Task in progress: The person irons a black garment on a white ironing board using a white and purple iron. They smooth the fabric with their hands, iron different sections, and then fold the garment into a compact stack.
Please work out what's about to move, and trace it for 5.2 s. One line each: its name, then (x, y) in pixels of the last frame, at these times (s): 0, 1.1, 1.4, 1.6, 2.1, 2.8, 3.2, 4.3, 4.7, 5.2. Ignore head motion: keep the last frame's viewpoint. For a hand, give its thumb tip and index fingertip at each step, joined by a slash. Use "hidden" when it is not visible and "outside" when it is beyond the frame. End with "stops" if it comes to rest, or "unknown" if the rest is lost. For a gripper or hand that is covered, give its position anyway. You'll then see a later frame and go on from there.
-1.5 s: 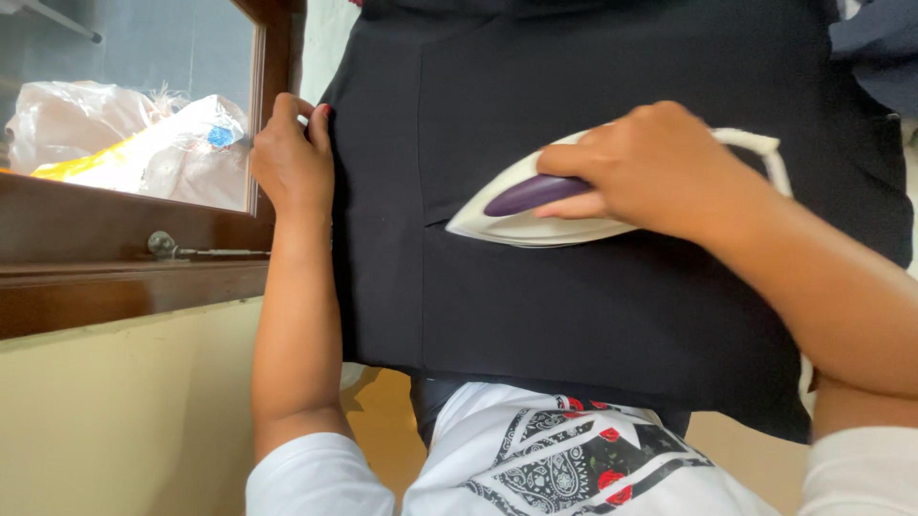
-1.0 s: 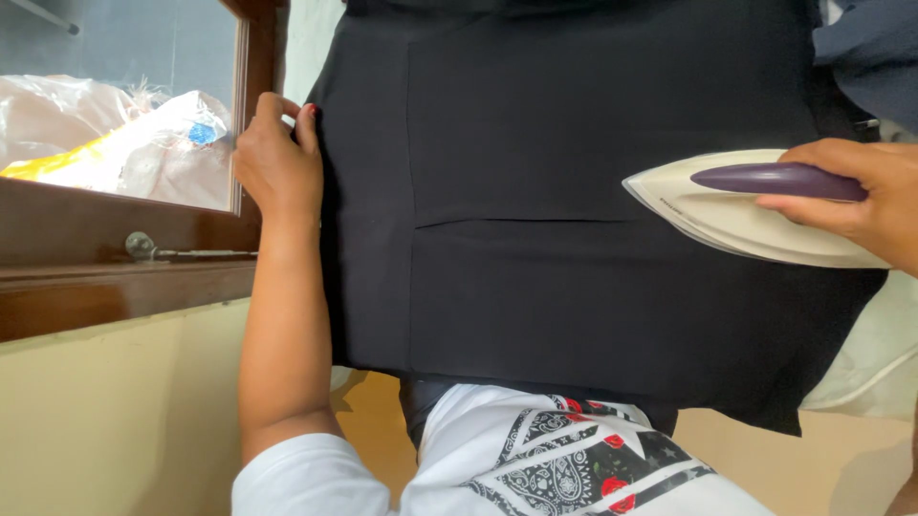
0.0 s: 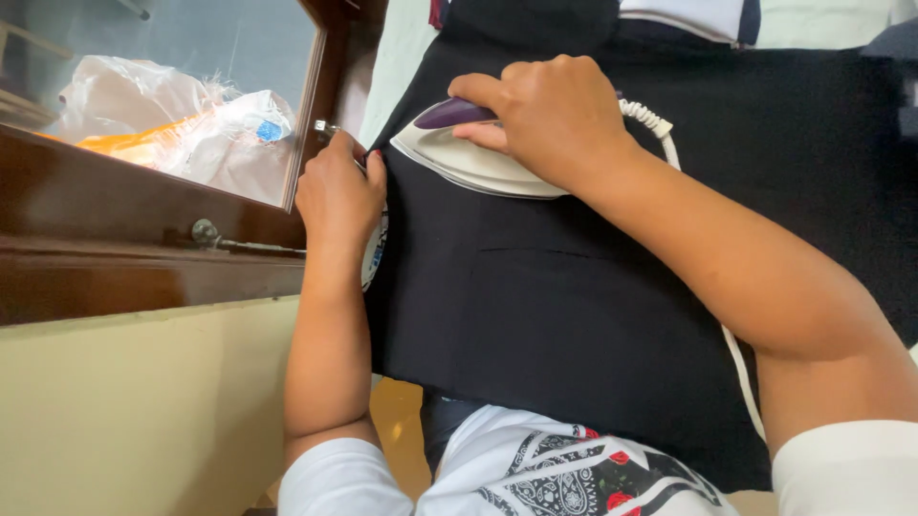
white and purple iron: (502, 146) (625, 149) (736, 220) (819, 205) (794, 188) (798, 279) (851, 286) (704, 139) (640, 186) (776, 206)
left hand: (372, 157)/(357, 165) (373, 157)/(360, 161) (382, 148)/(356, 153) (393, 130)/(360, 147) (394, 110)/(373, 130) (391, 103)/(372, 126) (388, 105)/(369, 132) (392, 101)/(375, 124) stops
right hand: (453, 135)/(465, 92) (572, 122)/(598, 85) (699, 199)/(717, 157) (822, 162)/(865, 130) (768, 152)/(803, 126) (770, 270)/(801, 236) (830, 259)/(888, 233) (667, 106)/(708, 67) (604, 190)/(617, 145) (763, 184)/(800, 149)

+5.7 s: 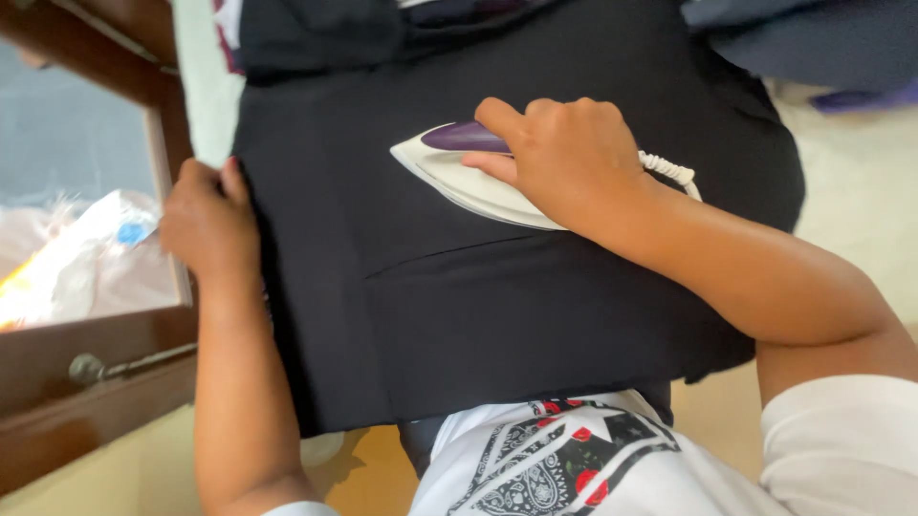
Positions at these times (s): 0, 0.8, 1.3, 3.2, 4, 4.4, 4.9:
white and purple iron: (509, 172) (681, 170) (482, 180) outside outside stops
left hand: (229, 163)/(215, 192) (225, 163)/(214, 192) (230, 163)/(214, 193) (254, 180)/(213, 200) (287, 383)/(234, 379) (321, 423)/(312, 467) (384, 431)/(337, 464)
right hand: (462, 166)/(507, 129) (667, 147)/(696, 105) (437, 186)/(462, 142) outside outside (771, 286)/(812, 316) (818, 320)/(825, 299)

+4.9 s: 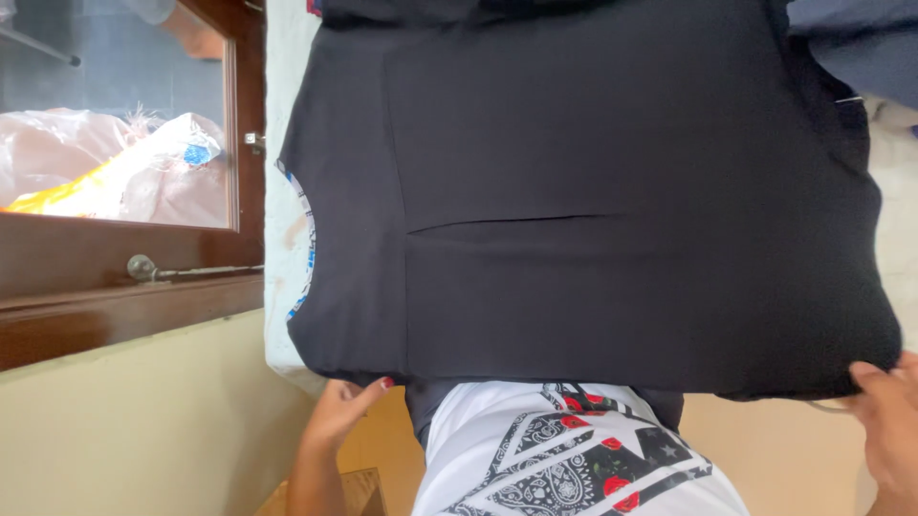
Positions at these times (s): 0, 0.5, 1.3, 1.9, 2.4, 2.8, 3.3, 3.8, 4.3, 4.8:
black garment with patterned trim: (574, 186) (576, 199) (580, 193) (562, 155) (555, 150) (560, 152) (549, 154) stops
left hand: (392, 383)/(344, 403) (404, 414)/(410, 416) (306, 328)/(313, 276) (345, 225)/(283, 159) (329, 190)/(334, 160) (329, 266)/(307, 228) (316, 266)/(301, 270) (278, 258)/(257, 264) (291, 292)/(276, 233) (278, 309)/(278, 238)
right hand: (864, 369)/(876, 349) (835, 379)/(836, 373) (905, 283)/outside (860, 247)/(873, 195) (788, 207)/(819, 154) (847, 240)/(876, 203) (800, 243)/(824, 242) (797, 246)/(837, 227) (842, 260)/(854, 234) (857, 271)/(856, 254)

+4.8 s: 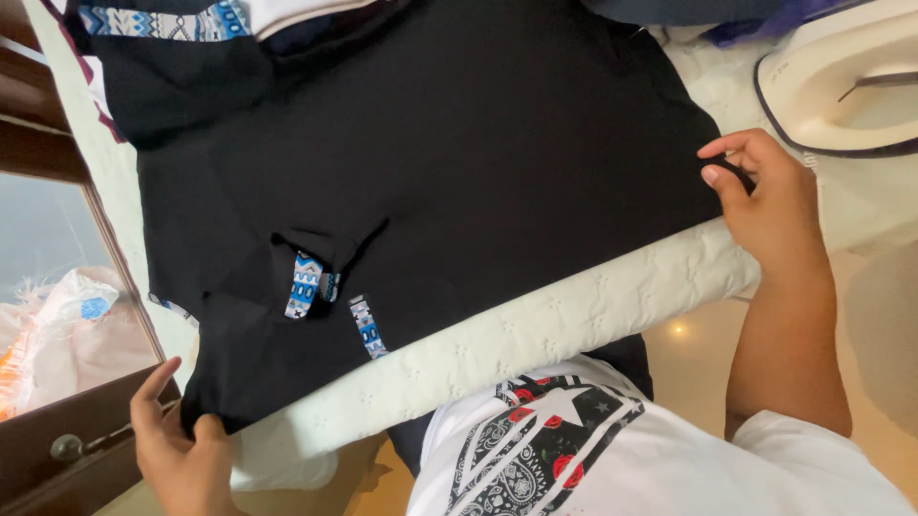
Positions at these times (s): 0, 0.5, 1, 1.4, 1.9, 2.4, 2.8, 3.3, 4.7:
left hand: (200, 431)/(174, 363) (498, 256)/(490, 186) (527, 286)/(529, 201) (419, 331)/(442, 296) (339, 392)/(276, 361) (211, 300)/(248, 324) (257, 241)/(218, 240) (204, 260)/(176, 247) (366, 330)/(312, 252)
right hand: (714, 173)/(706, 158) (525, 225)/(507, 168) (574, 202)/(577, 130) (508, 243)/(478, 182) (358, 359)/(304, 346) (293, 257)/(231, 243) (309, 215)/(291, 194) (311, 207)/(311, 195) (422, 344)/(370, 311)

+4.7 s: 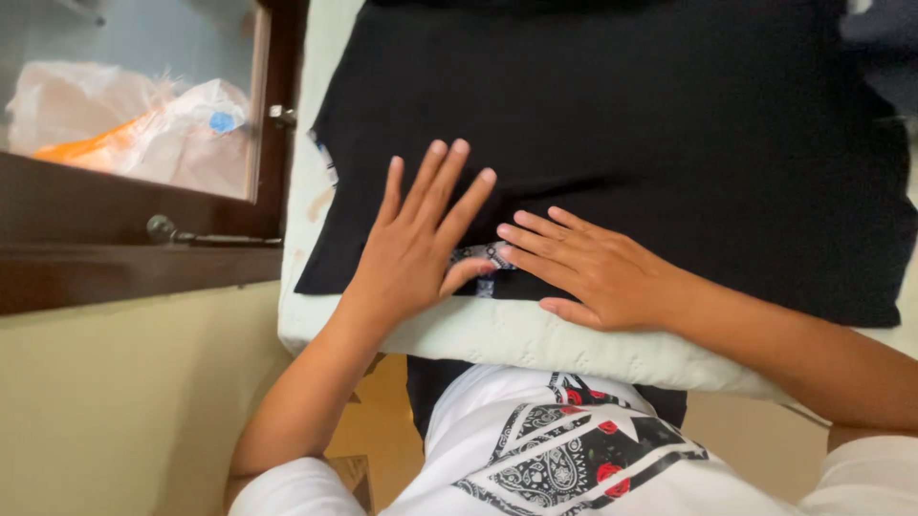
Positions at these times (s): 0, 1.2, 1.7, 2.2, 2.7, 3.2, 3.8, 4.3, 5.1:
white and purple iron: outside outside outside outside (717, 236) (712, 237) (773, 199) (814, 297) (867, 288)
left hand: (501, 267)/(494, 173) (667, 365)/(727, 303) (668, 344)/(713, 261) (608, 216)/(634, 193) (527, 149)/(523, 90) (502, 179)/(494, 171) (520, 191)/(494, 172) (519, 189)/(497, 173) (519, 189)/(502, 168)
right hand: (537, 307)/(503, 253) (867, 262)/(909, 218) outside outside (660, 239)/(709, 220) (644, 257)/(703, 237) (723, 178)/(809, 181) (752, 287)/(828, 300) (779, 313)/(884, 310)

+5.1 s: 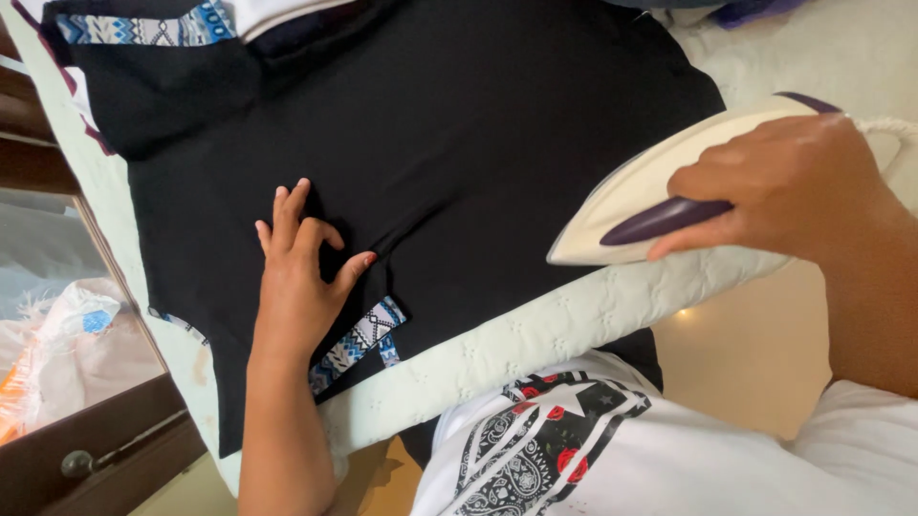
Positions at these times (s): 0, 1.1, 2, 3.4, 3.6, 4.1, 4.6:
white and purple iron: (696, 186) (636, 197) (519, 193) (298, 289) (350, 288) (307, 290) (329, 318)
left hand: (367, 258)/(337, 251) (366, 257)/(339, 256) (315, 383)/(317, 386) (302, 405)/(311, 403) (301, 406)/(311, 405) (286, 419)/(297, 415) (273, 433)/(300, 438)
right hand: (641, 247)/(719, 200) (566, 249)/(656, 212) (489, 204)/(516, 156) (244, 296)/(176, 297) (309, 300)/(254, 298) (246, 314)/(228, 290) (315, 319)/(252, 346)

